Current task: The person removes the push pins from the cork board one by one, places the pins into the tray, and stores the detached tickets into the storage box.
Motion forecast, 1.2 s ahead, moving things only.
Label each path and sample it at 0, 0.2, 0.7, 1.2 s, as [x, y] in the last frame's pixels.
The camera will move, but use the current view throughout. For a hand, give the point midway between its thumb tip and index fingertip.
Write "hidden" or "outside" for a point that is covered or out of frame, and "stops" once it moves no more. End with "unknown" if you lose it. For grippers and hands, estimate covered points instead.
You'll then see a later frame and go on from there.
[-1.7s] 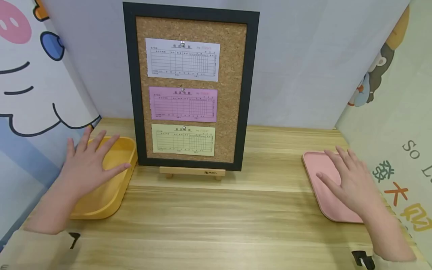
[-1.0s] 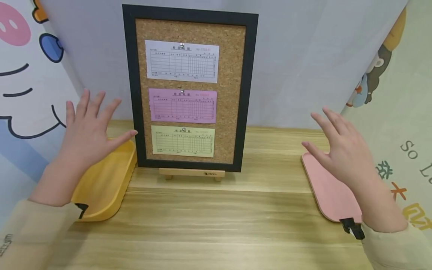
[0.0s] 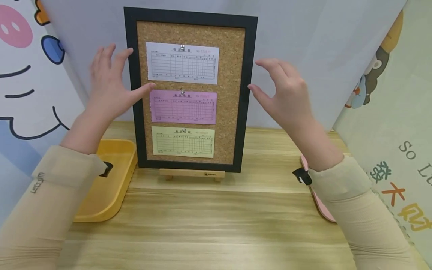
left hand: [144, 71] [147, 66] [152, 57] [153, 54]
right hand: [249, 78] [235, 70] [210, 57] [194, 56]

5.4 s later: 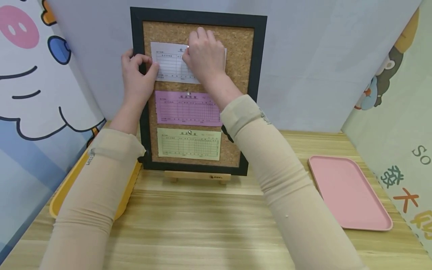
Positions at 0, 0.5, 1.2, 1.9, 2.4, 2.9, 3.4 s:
white paper ticket: [185, 65] [185, 64] [186, 63] [187, 64] [187, 63] [182, 58] [180, 53]
silver push pin: [188, 46] [188, 47] [189, 47] [188, 46] [189, 44] [195, 38] [216, 32]
left hand: [156, 69] [156, 69] [157, 69] [156, 68] [156, 68] [147, 60] [145, 52]
right hand: [191, 53] [191, 52] [189, 53] [189, 52] [189, 51] [195, 44] [216, 39]

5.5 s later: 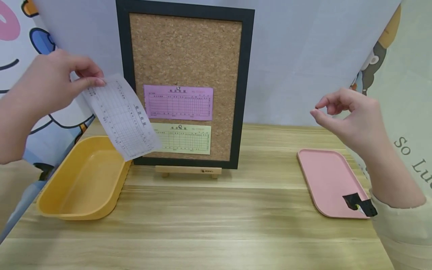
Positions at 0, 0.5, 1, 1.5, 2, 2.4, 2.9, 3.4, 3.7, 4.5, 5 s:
white paper ticket: [121, 118] [109, 134] [100, 144] [93, 157] [94, 163] [101, 172] [102, 176] [100, 181] [101, 182] stops
silver push pin: [315, 110] [326, 129] [331, 144] [330, 154] [327, 164] [326, 174] [326, 178] stops
left hand: [103, 86] [102, 102] [102, 114] [99, 125] [100, 135] [106, 144] [108, 152] [109, 155] [111, 155] [120, 139] [123, 131]
right hand: [309, 113] [319, 131] [324, 146] [321, 155] [319, 163] [317, 172] [317, 176] [317, 177] [317, 177] [318, 170] [311, 159]

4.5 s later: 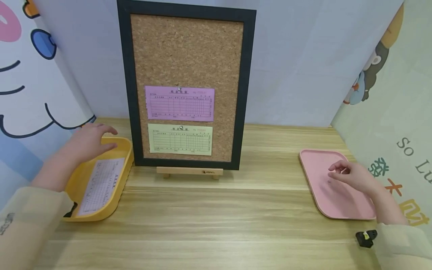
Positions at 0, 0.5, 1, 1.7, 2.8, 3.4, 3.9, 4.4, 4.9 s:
left hand: [121, 140] [124, 132] [127, 124] [139, 114] [151, 102] [154, 98] [154, 99] [155, 105] [155, 104]
right hand: [320, 170] [312, 160] [299, 143] [269, 125] [214, 107] [192, 99] [186, 95] [183, 93] [181, 92]

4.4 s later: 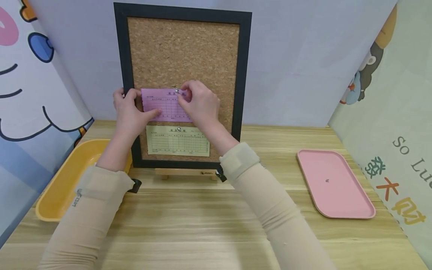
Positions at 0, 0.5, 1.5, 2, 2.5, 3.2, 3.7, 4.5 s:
silver push pin: [176, 91] [176, 91] [176, 91] [176, 90] [177, 90] [177, 90] [178, 89] [189, 89]
left hand: [153, 106] [153, 106] [153, 106] [153, 106] [153, 107] [150, 102] [150, 102] [141, 98]
right hand: [180, 94] [178, 93] [179, 94] [178, 94] [179, 94] [179, 94] [180, 94] [191, 94]

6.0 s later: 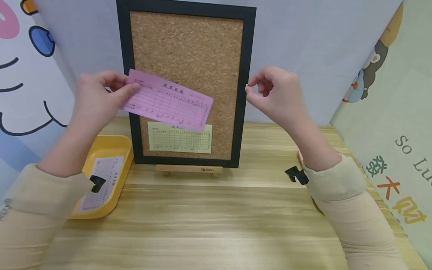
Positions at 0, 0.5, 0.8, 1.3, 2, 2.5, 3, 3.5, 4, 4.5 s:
pink paper ticket: [167, 100] [154, 105] [144, 113] [127, 124] [109, 138] [98, 148] [93, 162] [95, 176] [99, 179] [101, 183]
silver push pin: [247, 86] [280, 94] [297, 99] [320, 113] [331, 132] [331, 145] [331, 156] [332, 167] [331, 174] [330, 177]
left hand: [139, 88] [129, 87] [124, 89] [113, 96] [108, 109] [103, 119] [102, 133] [106, 146] [110, 153] [115, 152]
right hand: [248, 90] [277, 98] [295, 103] [317, 116] [326, 133] [325, 147] [324, 157] [324, 166] [321, 172] [319, 175]

